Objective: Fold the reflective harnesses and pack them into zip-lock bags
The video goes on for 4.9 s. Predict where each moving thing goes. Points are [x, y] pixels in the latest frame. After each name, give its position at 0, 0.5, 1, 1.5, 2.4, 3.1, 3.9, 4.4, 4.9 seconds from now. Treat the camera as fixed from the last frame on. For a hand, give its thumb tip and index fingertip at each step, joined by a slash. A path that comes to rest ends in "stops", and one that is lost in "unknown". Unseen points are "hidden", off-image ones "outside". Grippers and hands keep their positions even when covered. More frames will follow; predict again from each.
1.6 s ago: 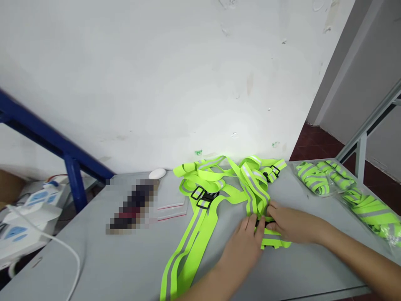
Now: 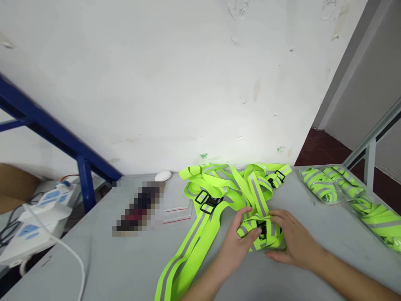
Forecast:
neon green reflective harness: [261, 227] [260, 229] [258, 222] [261, 237] [249, 236] [265, 224] [321, 187] [349, 179] [294, 186]
left hand: [262, 227]/[254, 211] [255, 222]/[251, 213] [250, 226]/[247, 208] [268, 251]/[269, 243] [249, 223]/[249, 220] [267, 240]/[271, 237] [241, 165]/[252, 159] [222, 157]/[221, 159] [276, 195]/[278, 179]
right hand: [268, 249]/[268, 220] [260, 251]/[264, 229] [258, 237]/[265, 222] [266, 264]/[271, 236] [262, 236]/[250, 221] [271, 243]/[261, 233] [326, 199]/[311, 190] [343, 188]/[341, 180] [294, 198]/[288, 193]

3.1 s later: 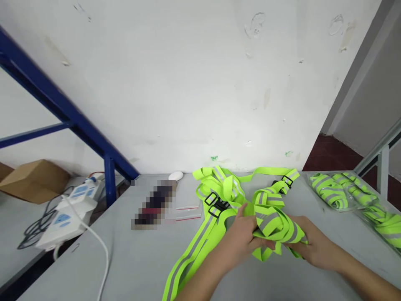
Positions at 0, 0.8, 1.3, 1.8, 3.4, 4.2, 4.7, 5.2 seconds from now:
neon green reflective harness: [274, 224] [330, 190] [360, 184] [303, 189] [271, 234] [268, 235] [274, 232] [268, 233]
left hand: [276, 240]/[280, 238] [250, 167]/[261, 161] [233, 159]/[232, 161] [285, 197]/[287, 181] [271, 255]/[275, 230] [260, 216]/[261, 219] [280, 266]/[279, 234] [271, 246]/[276, 232]
right hand: [281, 243]/[270, 233] [335, 201]/[320, 193] [353, 193]/[352, 186] [304, 199]/[297, 195] unknown

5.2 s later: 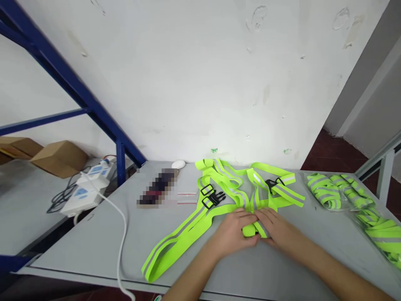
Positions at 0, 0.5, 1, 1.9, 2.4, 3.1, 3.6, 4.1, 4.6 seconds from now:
neon green reflective harness: [256, 224] [252, 218] [251, 218] [250, 223] [253, 227] [246, 254] [249, 247] [251, 229] [258, 227]
left hand: [257, 236]/[263, 224] [250, 226]/[252, 205] [249, 208]/[247, 200] [247, 225]/[252, 211] [244, 214]/[247, 203] [248, 222]/[258, 223] [247, 210]/[259, 189] [261, 212]/[262, 210] [254, 215]/[258, 219]
right hand: [260, 239]/[252, 215] [254, 220]/[257, 220] [251, 227]/[255, 205] [258, 232]/[244, 212] [266, 222]/[250, 211] [249, 262]/[235, 251] [250, 257]/[238, 245] [249, 231]/[240, 226] [258, 242]/[258, 241]

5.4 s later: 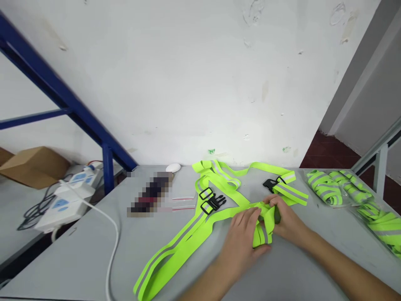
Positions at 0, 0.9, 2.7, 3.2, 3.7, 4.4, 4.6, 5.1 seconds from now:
neon green reflective harness: [264, 225] [272, 217] [262, 207] [274, 197] [280, 206] [287, 199] [289, 199] [287, 205]
left hand: [264, 246]/[263, 212] [257, 237]/[262, 217] [254, 201]/[253, 195] [264, 195]/[264, 191] [252, 184]/[261, 184] [232, 188]/[237, 179] [242, 201]/[246, 194] [226, 185]/[219, 192]
right hand: [266, 221]/[272, 211] [291, 203]/[282, 195] [273, 209]/[266, 200] [275, 211]/[271, 202] [286, 221]/[280, 213] [291, 211]/[283, 201] [292, 212]/[284, 202] [289, 215]/[282, 211]

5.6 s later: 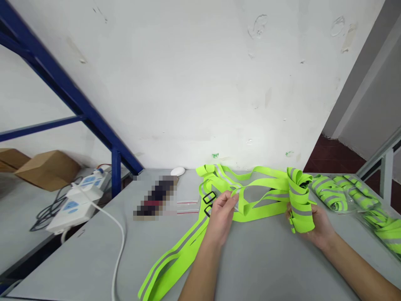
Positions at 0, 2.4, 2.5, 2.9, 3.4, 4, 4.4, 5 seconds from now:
neon green reflective harness: [299, 201] [268, 211] [268, 210] [267, 209] [271, 212] [272, 207] [273, 207] [282, 204]
left hand: [238, 194]/[234, 206] [285, 241]/[284, 226] [285, 230]/[287, 220] [292, 220]/[285, 207] [252, 196]/[254, 188] [265, 194]/[262, 198] [274, 197]/[270, 199] [270, 196]/[277, 208]
right hand: [298, 208]/[292, 204] [271, 223]/[266, 215] [269, 220]/[265, 216] [278, 220]/[268, 221] [280, 204]/[270, 207] [283, 195]/[284, 197] [286, 199]/[279, 196] [279, 195]/[280, 192]

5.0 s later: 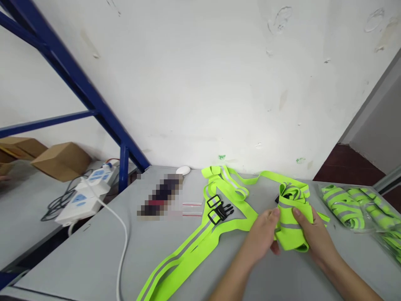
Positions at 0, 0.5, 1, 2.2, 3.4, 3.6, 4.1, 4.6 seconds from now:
neon green reflective harness: [293, 217] [301, 213] [288, 217] hidden [290, 233] stops
clear zip-lock bag: [192, 202] [192, 202] [192, 202] [196, 206] [257, 191] [255, 187] [261, 188] [262, 188]
left hand: [281, 208]/[287, 221] [289, 225]/[287, 229] [297, 225]/[288, 219] [189, 209]/[195, 204] [263, 218]/[269, 218] [258, 212]/[268, 209] [265, 202]/[272, 204] [276, 213]/[285, 218]
right hand: [291, 208]/[290, 202] [301, 201]/[296, 202] [290, 205]/[285, 204] unknown

